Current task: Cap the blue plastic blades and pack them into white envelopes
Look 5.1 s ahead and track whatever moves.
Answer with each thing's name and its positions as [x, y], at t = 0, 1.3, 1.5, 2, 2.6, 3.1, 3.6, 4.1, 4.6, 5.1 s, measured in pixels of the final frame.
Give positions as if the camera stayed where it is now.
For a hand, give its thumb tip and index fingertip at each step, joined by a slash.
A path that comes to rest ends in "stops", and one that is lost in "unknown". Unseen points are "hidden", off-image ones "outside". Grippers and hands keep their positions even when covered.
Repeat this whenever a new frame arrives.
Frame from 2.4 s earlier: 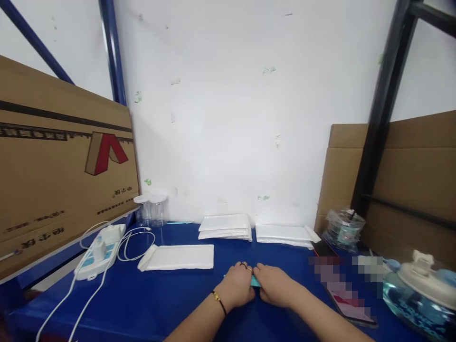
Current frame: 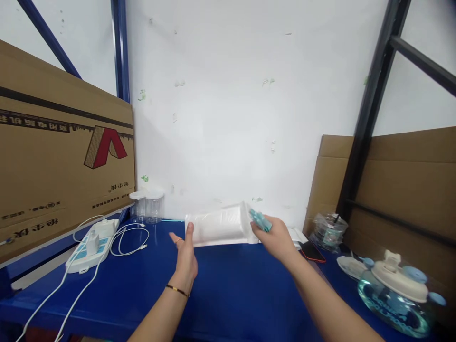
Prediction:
white padded envelope: [221, 225] [246, 250] [246, 250] [232, 273] [255, 244] [268, 232] [272, 231] stops
white padded envelope: [217, 222] [217, 222] [217, 222] [217, 222] [217, 222] [217, 222] [217, 226] [231, 248] [234, 240] [226, 236]
left hand: [199, 227]/[184, 227] [256, 246]/[237, 224] [259, 249]/[235, 224] [237, 253]/[241, 253] [245, 249]/[252, 263] [226, 232]/[231, 239] [211, 224]/[213, 226] [218, 222]/[207, 216] [227, 207]/[214, 200] [221, 199]/[208, 191]
right hand: [255, 228]/[260, 236] [237, 215]/[237, 210] [237, 215]/[238, 208] [257, 264]/[254, 222] [277, 218]/[276, 226] [273, 216]/[274, 212] [238, 227]/[231, 223] [257, 288]/[255, 245] [251, 286]/[251, 246] [248, 267]/[242, 258]

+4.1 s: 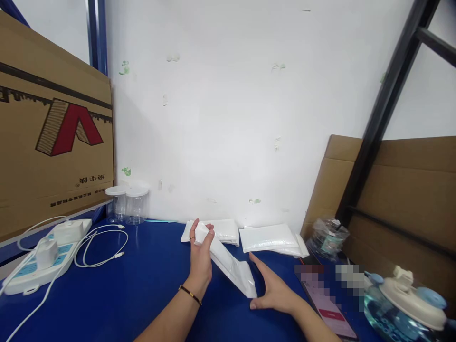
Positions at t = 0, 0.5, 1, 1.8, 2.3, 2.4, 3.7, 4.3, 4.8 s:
white padded envelope: [224, 259] [230, 251] [221, 248] [141, 268] [146, 266] stops
left hand: [212, 230]/[198, 222] [225, 216]/[208, 204] [218, 205]/[202, 193] [210, 271]/[206, 243] [228, 272]/[228, 273] [227, 270]/[227, 271] [233, 264]/[232, 267] [219, 256]/[220, 252] [227, 270]/[224, 269]
right hand: [254, 311]/[252, 255] [248, 308]/[248, 257] [245, 283]/[238, 272] [247, 324]/[241, 268] [258, 278]/[253, 259] [259, 265]/[254, 259] [255, 274]/[255, 270] [258, 259]/[257, 259] [245, 279]/[247, 274]

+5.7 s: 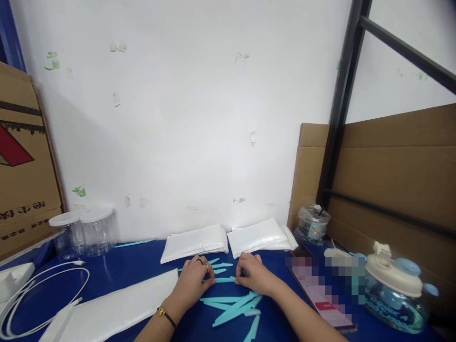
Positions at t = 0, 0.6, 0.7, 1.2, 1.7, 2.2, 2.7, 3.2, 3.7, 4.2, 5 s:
blue plastic blade: [252, 332] [252, 332] [252, 332] [252, 332] [252, 332] [252, 332] [252, 332] [252, 332] [253, 331] [222, 281] [219, 277]
left hand: [214, 282]/[214, 279] [216, 278]/[215, 277] [224, 286]/[222, 286] [204, 270]/[205, 266] [213, 277]/[212, 282] [224, 286]/[221, 287] [211, 273]/[211, 267] [219, 286]/[217, 287] [236, 329]/[228, 315] [220, 285]/[218, 289] [220, 277]/[215, 282]
right hand: [236, 284]/[238, 280] [254, 298]/[255, 289] [252, 296]/[253, 288] [248, 275]/[248, 269] [243, 282]/[245, 279] [255, 305]/[257, 297] [252, 274]/[254, 271] [249, 291]/[253, 294] [259, 326]/[252, 309] [254, 278]/[257, 276] [247, 261]/[249, 263]

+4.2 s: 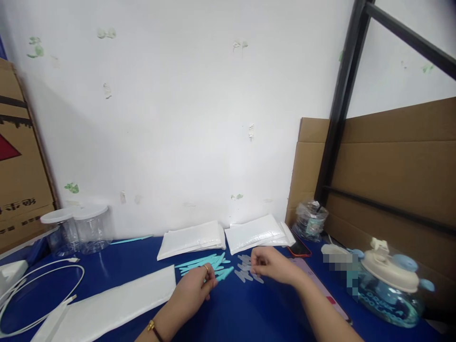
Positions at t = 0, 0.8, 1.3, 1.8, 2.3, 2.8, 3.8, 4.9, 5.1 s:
blue plastic blade: [218, 278] [216, 274] [217, 275] [225, 301] [217, 312] stops
blue plastic blade: hidden hidden hidden hidden hidden [218, 266] [221, 299] stops
blue plastic blade: hidden hidden hidden hidden hidden hidden [210, 276] [217, 289] [214, 287]
clear plastic cap: hidden [242, 260] [234, 267] [239, 291] [239, 307] stops
left hand: [216, 282]/[214, 286] [216, 274]/[211, 279] [216, 277]/[212, 281] [224, 303]/[220, 305] [202, 277]/[201, 281] [201, 269]/[201, 278] [202, 279]/[208, 274] [210, 281]/[211, 285] [203, 275]/[208, 272]
right hand: [250, 274]/[254, 273] [244, 258]/[246, 260] [238, 259]/[240, 264] [235, 276]/[238, 280] [241, 275]/[239, 278] [242, 256]/[241, 255] [251, 269]/[250, 271] [243, 274]/[238, 277] [247, 266]/[237, 265]

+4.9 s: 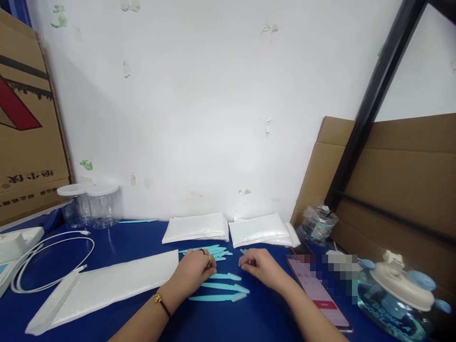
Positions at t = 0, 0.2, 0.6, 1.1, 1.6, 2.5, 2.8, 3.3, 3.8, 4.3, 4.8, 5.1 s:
left hand: [213, 269]/[213, 272] [206, 262]/[211, 260] [208, 259]/[207, 262] [212, 251]/[214, 257] [219, 257]/[218, 263] [200, 258]/[202, 253] [203, 260]/[208, 255] [210, 258]/[207, 263] [216, 259]/[213, 265] [203, 254]/[208, 249] [206, 250]/[207, 253] [209, 252]/[210, 255]
right hand: [245, 267]/[240, 268] [250, 259]/[239, 257] [244, 265]/[237, 264] [238, 250]/[243, 251] [232, 260]/[237, 260] [255, 264]/[257, 265] [249, 262]/[247, 263] [245, 261]/[242, 264] [241, 264]/[236, 267] [250, 260]/[245, 259] [245, 257]/[243, 258] [242, 256]/[241, 258]

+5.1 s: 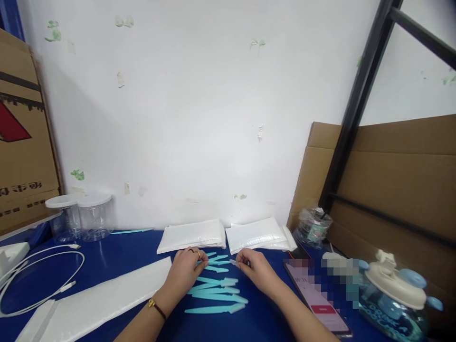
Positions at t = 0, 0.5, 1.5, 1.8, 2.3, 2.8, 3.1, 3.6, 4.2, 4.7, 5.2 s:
blue plastic blade: hidden hidden [211, 259] [211, 259] [211, 259] [211, 259] [209, 261] [213, 265] [212, 265] [216, 268] [216, 269]
clear plastic cap: hidden hidden hidden hidden hidden hidden [249, 256] [238, 266] [240, 272] [235, 267] [236, 267]
left hand: [206, 261]/[206, 264] [205, 252]/[200, 268] [204, 269]/[209, 268] [205, 267]/[206, 273] [207, 266]/[206, 275] [210, 270]/[211, 280] [204, 265]/[207, 262] [204, 262]/[203, 269] [203, 266]/[205, 271] stops
right hand: [239, 263]/[238, 266] [246, 257]/[239, 262] [251, 264]/[246, 263] [251, 268]/[249, 267] [243, 277]/[239, 272] [236, 277]/[231, 278] [252, 256]/[247, 256] [244, 268]/[239, 267] [244, 274]/[241, 272] [241, 269]/[235, 270] [243, 268]/[238, 270]

